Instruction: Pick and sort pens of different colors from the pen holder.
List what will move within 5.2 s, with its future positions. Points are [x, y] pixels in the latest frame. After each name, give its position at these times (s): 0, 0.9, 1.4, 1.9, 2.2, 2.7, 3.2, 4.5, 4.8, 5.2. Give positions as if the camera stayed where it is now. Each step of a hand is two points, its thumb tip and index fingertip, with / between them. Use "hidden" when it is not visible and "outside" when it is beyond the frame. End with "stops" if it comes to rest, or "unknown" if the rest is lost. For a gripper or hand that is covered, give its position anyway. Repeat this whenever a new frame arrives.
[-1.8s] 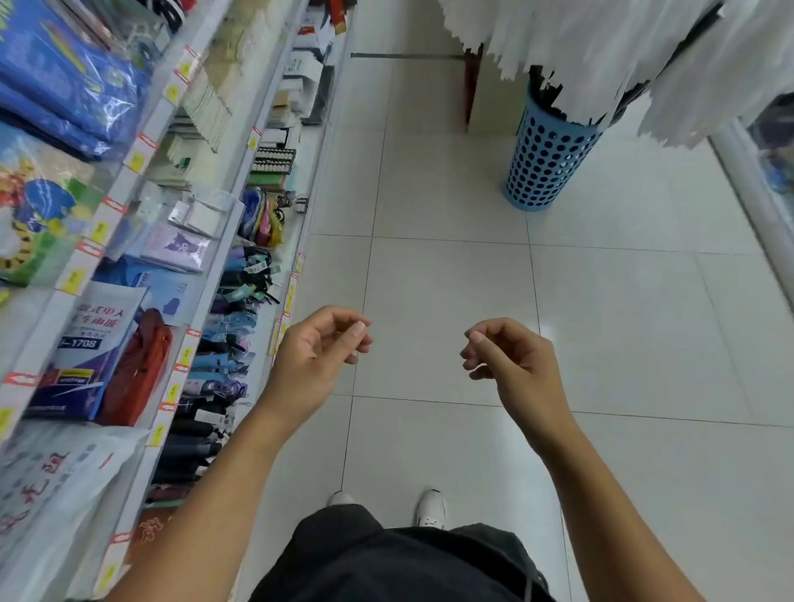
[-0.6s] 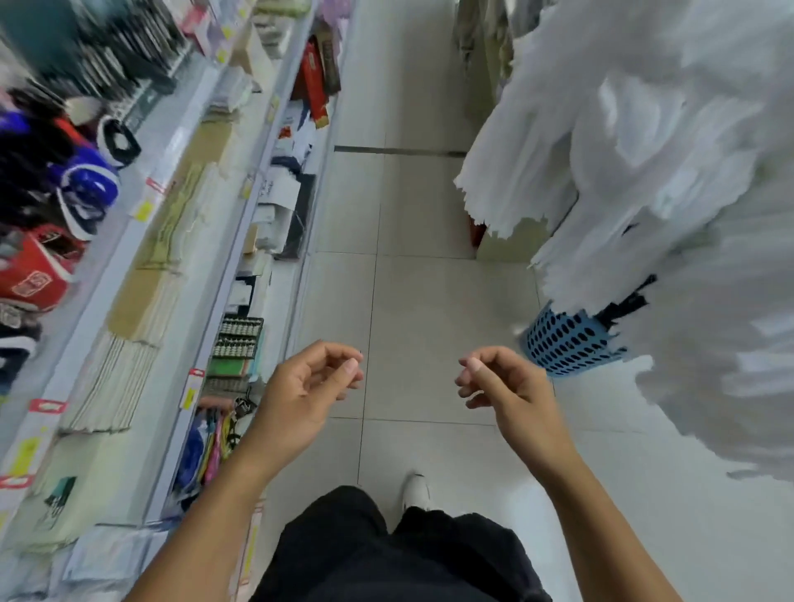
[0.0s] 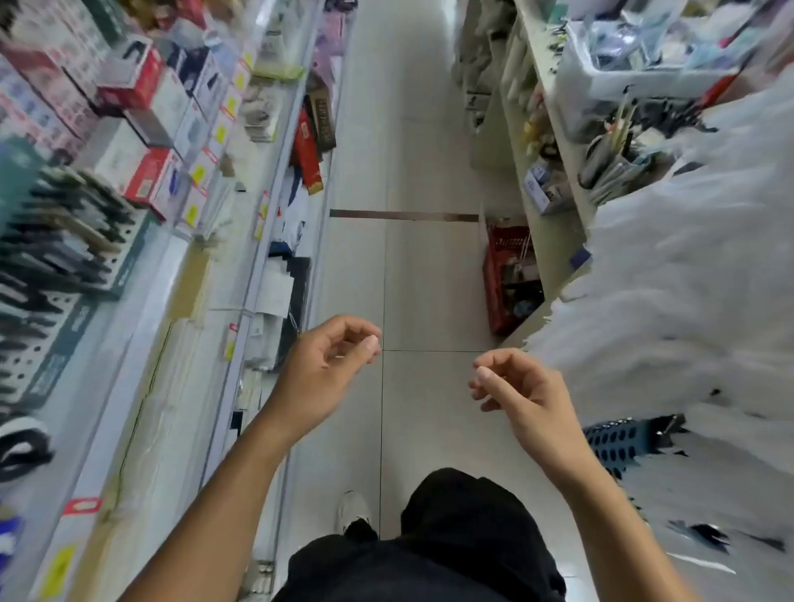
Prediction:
left hand: [371, 342]/[381, 340] [392, 21]/[396, 17] outside outside outside outside [579, 1]/outside [586, 29]/[583, 26] [599, 27]/[588, 17] [604, 27]/[591, 19]
right hand: [482, 372]/[477, 373] [441, 26]/[439, 25] outside outside outside outside outside/[595, 13] [608, 18]/[620, 27] [625, 42]/[631, 72] [626, 47]/[633, 81]

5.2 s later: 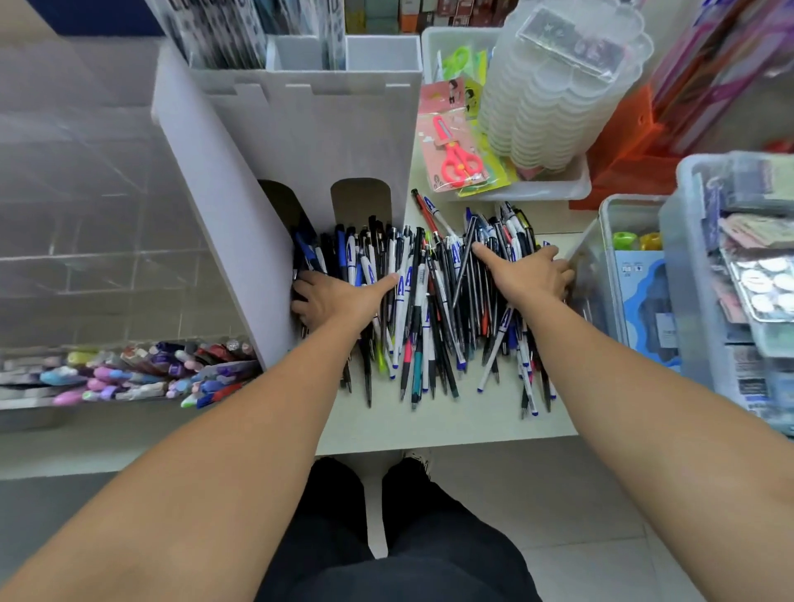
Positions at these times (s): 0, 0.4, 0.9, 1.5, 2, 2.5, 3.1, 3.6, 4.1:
pile of assorted pens: [424, 298] [424, 302] [419, 297] [424, 298] [435, 292] [438, 289] [434, 293] stops
left hand: [395, 270]/[297, 272] [400, 273]/[311, 265] [400, 260]/[321, 268] [393, 265]/[321, 267] [394, 286]/[317, 269] [395, 290]/[312, 274] stops
right hand: [478, 242]/[561, 248] [474, 245]/[551, 250] [446, 239]/[507, 248] [421, 308]/[500, 256] [427, 375]/[480, 299] [447, 388]/[472, 393] [514, 423]/[496, 400] [540, 397]/[518, 381] [538, 295]/[532, 301]

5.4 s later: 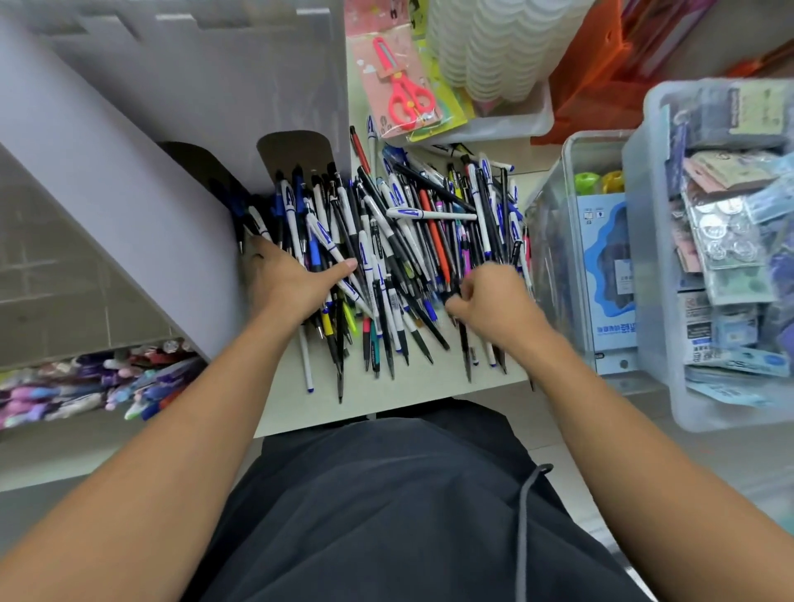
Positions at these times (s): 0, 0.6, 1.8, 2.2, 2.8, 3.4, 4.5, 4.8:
pile of assorted pens: [391, 254] [387, 256] [365, 252] [366, 261] [379, 267] [386, 263] [385, 253] [384, 248]
left hand: [353, 254]/[260, 230] [359, 227]/[266, 244] [343, 215]/[279, 235] [350, 222]/[316, 247] [323, 251]/[252, 236] [341, 227]/[280, 211] [351, 290]/[256, 240] [376, 304]/[274, 246]
right hand: [457, 303]/[477, 317] [449, 218]/[513, 222] [375, 190]/[443, 198] [393, 185]/[446, 188] [445, 195]/[461, 164] [443, 185]/[466, 179] [479, 291]/[505, 292] [506, 352]/[522, 328]

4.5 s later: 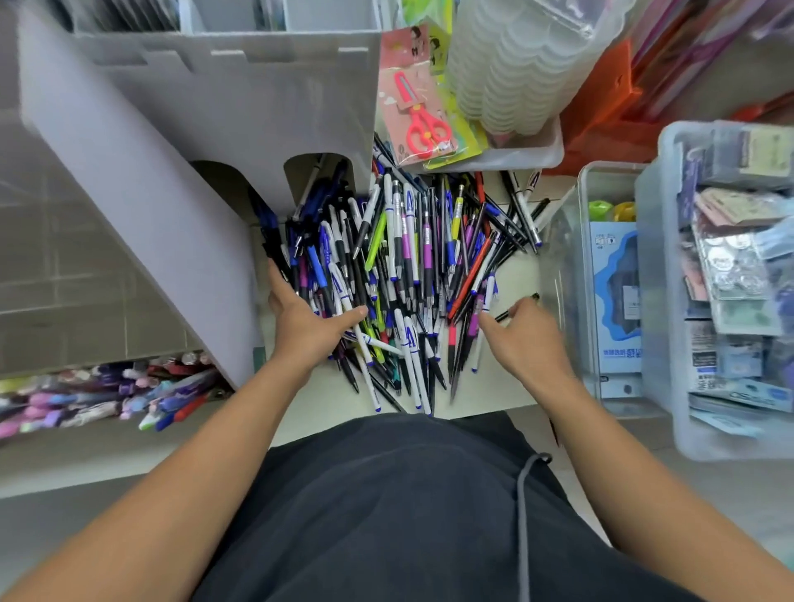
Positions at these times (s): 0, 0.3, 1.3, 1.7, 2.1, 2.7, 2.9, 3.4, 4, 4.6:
pile of assorted pens: [397, 273] [397, 268] [393, 276] [388, 262] [395, 255] [401, 261] stops
left hand: [363, 308]/[273, 256] [387, 322]/[290, 262] [362, 324]/[267, 279] [355, 323]/[277, 287] [359, 320]/[273, 289] [350, 311]/[275, 291] [349, 311]/[274, 291] [352, 310]/[272, 289] [352, 314]/[277, 285] [356, 311]/[279, 285]
right hand: [488, 313]/[513, 315] [512, 375]/[529, 352] [414, 354]/[497, 302] [395, 377]/[460, 297] [443, 342]/[487, 275] [532, 296]/[529, 291] [521, 282]/[535, 254] [486, 368]/[522, 340] [505, 336]/[514, 309] [536, 404]/[531, 411]

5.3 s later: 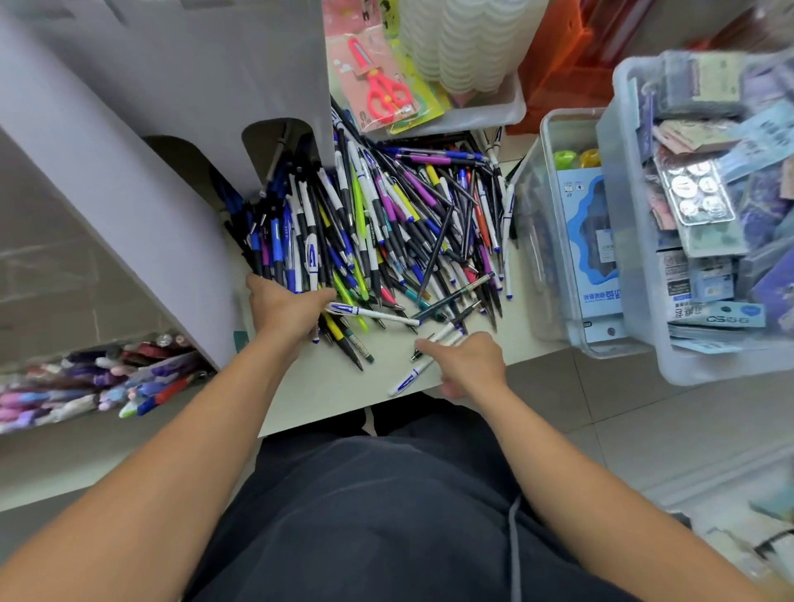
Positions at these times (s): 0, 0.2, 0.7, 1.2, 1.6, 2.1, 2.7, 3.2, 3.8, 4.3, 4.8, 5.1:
pile of assorted pens: [375, 233] [376, 230] [373, 240] [390, 245] [393, 250] [407, 260] [404, 244] [412, 242] [395, 267] stops
bunch of blue, white and black pens: hidden hidden hidden hidden hidden [286, 227] [280, 243] [267, 269] [275, 297] [303, 283] [323, 244] [318, 238]
left hand: [326, 290]/[262, 275] [322, 291]/[266, 277] [316, 284]/[255, 279] [322, 264]/[304, 273] [281, 222]/[278, 249] [317, 214]/[310, 242] [295, 246]/[288, 259] [283, 278]/[278, 284] [297, 324]/[294, 307] [324, 324]/[327, 302] [349, 279]/[345, 267] [355, 263]/[349, 258]
right hand: [419, 341]/[450, 360] [429, 323]/[433, 331] [407, 247]/[451, 231] [369, 307]/[400, 273] [400, 174]/[439, 168] [351, 175]/[403, 169] [369, 248]/[379, 235] [335, 342]/[330, 341] [301, 264]/[284, 276] [317, 171]/[305, 166] [347, 168]/[325, 174] [349, 158]/[323, 169]

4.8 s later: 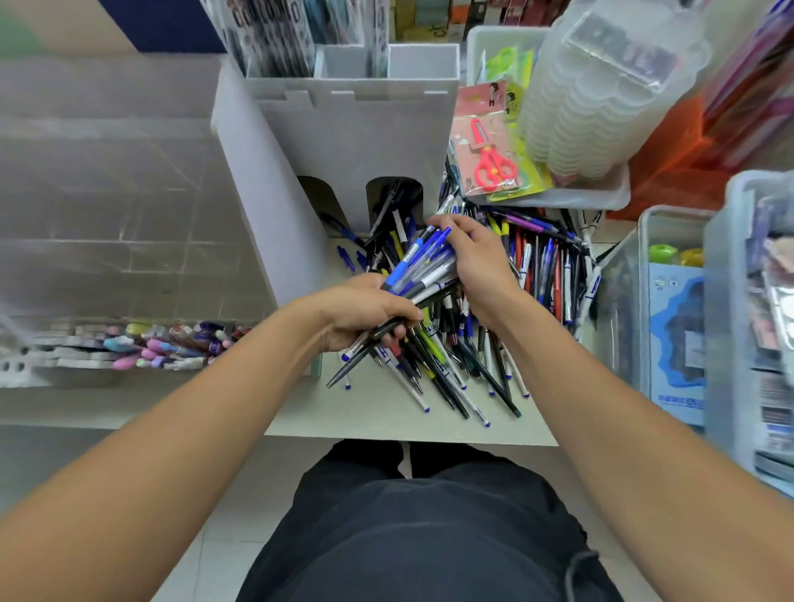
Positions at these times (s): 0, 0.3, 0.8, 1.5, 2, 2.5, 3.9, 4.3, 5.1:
bunch of blue, white and black pens: [407, 283] [403, 277] [322, 238] outside outside outside outside outside outside
dark green pen: [432, 295] [435, 288] [421, 212] outside outside outside outside outside outside
left hand: [421, 318]/[420, 306] [430, 306]/[426, 300] [370, 252]/[379, 248] outside/[1, 261] outside outside outside outside/[27, 274] outside
right hand: [443, 225]/[423, 226] [446, 217]/[422, 222] [476, 155]/[463, 160] [66, 53]/[55, 32] outside outside outside outside outside

